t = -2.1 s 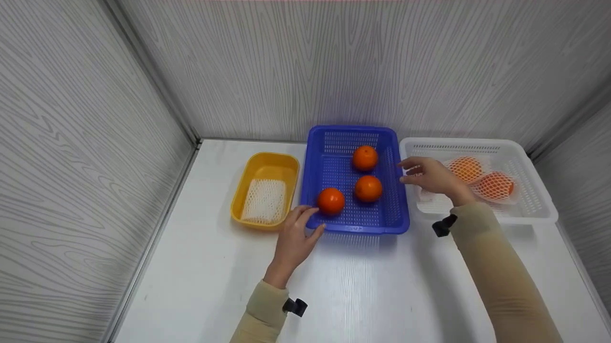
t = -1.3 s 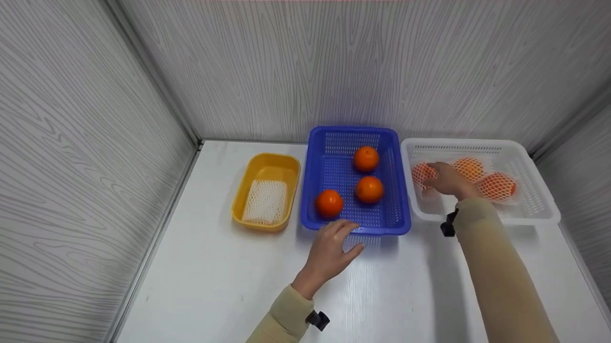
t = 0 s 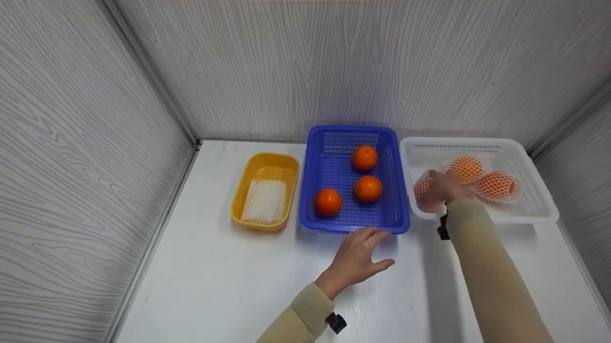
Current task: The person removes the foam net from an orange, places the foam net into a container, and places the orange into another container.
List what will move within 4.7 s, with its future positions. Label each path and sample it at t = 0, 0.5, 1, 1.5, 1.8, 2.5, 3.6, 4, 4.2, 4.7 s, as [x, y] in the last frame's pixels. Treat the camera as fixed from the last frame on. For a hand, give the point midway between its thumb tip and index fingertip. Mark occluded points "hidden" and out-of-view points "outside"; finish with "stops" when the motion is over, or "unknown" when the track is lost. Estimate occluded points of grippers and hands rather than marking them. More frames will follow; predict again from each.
orange: [427, 192] [433, 189] [434, 181] [406, 206] [385, 229] [361, 262] [352, 266] stops
white foam net: [427, 192] [431, 188] [434, 182] [409, 206] [387, 227] [362, 262] [354, 264] stops
left hand: [387, 242] [386, 244] [388, 245] [372, 245] [354, 245] [349, 253] [343, 258] [341, 262] [340, 261] [346, 256]
right hand: [420, 181] [427, 171] [434, 165] [412, 193] [389, 216] [358, 256] [348, 259] [358, 254] [351, 254] [351, 256]

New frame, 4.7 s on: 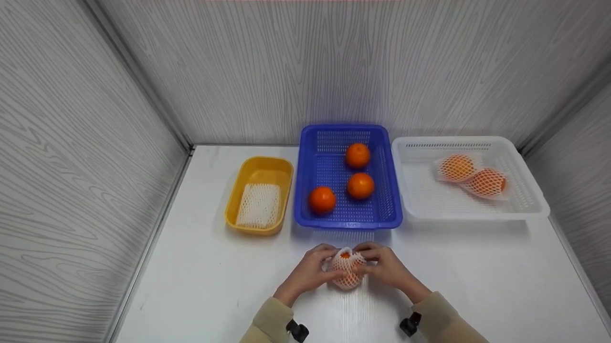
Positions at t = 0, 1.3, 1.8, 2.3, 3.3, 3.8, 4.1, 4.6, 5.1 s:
white foam net: [347, 269] [346, 269] [346, 266] [345, 263] [337, 243] [311, 214] [279, 196] [254, 195] [260, 202]
left hand: [342, 258] [336, 257] [337, 257] [333, 254] [326, 242] [300, 216] [268, 197] [239, 187] [245, 194]

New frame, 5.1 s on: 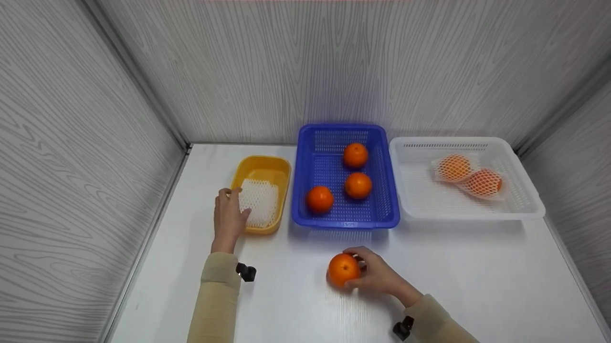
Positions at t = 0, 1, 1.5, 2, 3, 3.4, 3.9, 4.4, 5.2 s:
orange: [344, 271] [344, 269] [347, 260] [354, 235] [352, 190] [347, 168] [342, 169] [352, 190] [359, 197]
left hand: [243, 193] [259, 204] [257, 201] [271, 202] [293, 208] stops
right hand: [340, 264] [341, 261] [343, 253] [351, 228] [348, 182] [339, 161] [335, 163] [341, 182] [348, 194]

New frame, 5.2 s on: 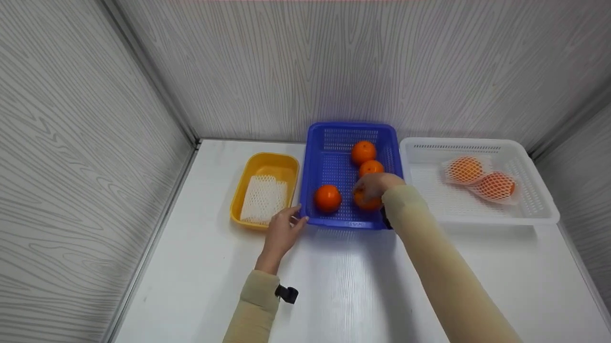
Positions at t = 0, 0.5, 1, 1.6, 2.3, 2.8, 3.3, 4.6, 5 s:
orange: [497, 187] [497, 187] [497, 187] [497, 187] [497, 187] [497, 187] [492, 185] [482, 201] [478, 200]
white foam net: [495, 188] [495, 188] [495, 188] [495, 188] [495, 188] [495, 188] [489, 184] [480, 200] [476, 199]
left hand: [301, 207] [301, 207] [301, 207] [303, 208] [323, 213] [346, 222] [368, 233] [398, 247] [400, 249]
right hand: [356, 193] [351, 186] [357, 179] [387, 175] [424, 175] [452, 175] [475, 175] [475, 188] [473, 190]

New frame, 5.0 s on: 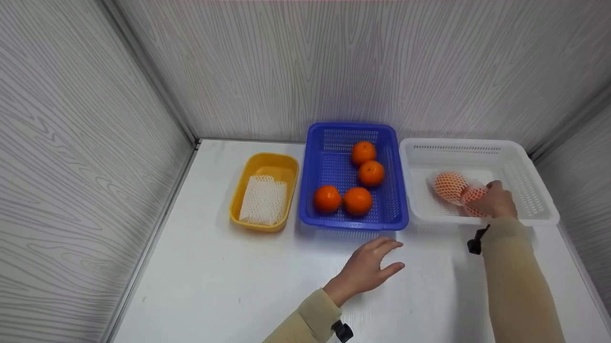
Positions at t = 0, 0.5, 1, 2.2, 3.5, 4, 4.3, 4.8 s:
orange: [478, 201] [487, 197] [484, 187] [381, 238] [346, 265] [345, 265] [346, 266] [344, 271]
white foam net: [476, 200] [484, 197] [483, 188] [377, 234] [345, 266] stops
left hand: [399, 250] [399, 250] [401, 249] [348, 246] [338, 261] [335, 258] stops
right hand: [474, 191] [480, 184] [478, 172] [377, 229] [345, 259] stops

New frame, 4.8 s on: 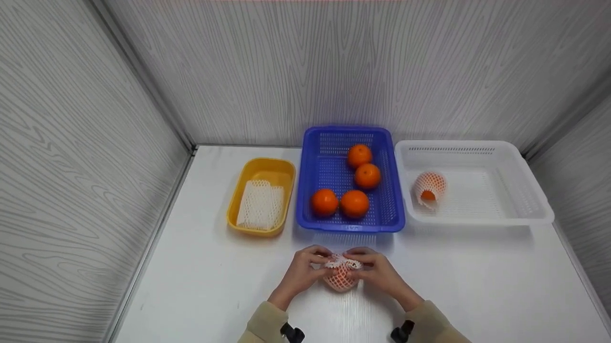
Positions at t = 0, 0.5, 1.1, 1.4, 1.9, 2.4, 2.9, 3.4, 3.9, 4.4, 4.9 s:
white foam net: [342, 272] [343, 270] [343, 271] [343, 270] [345, 270] [344, 266] [345, 266] [346, 265] [343, 258] [336, 245] [310, 220]
left hand: [332, 260] [334, 258] [331, 258] [334, 254] [331, 260] [334, 254] [334, 255] [334, 250] [330, 252] [325, 242] [296, 218]

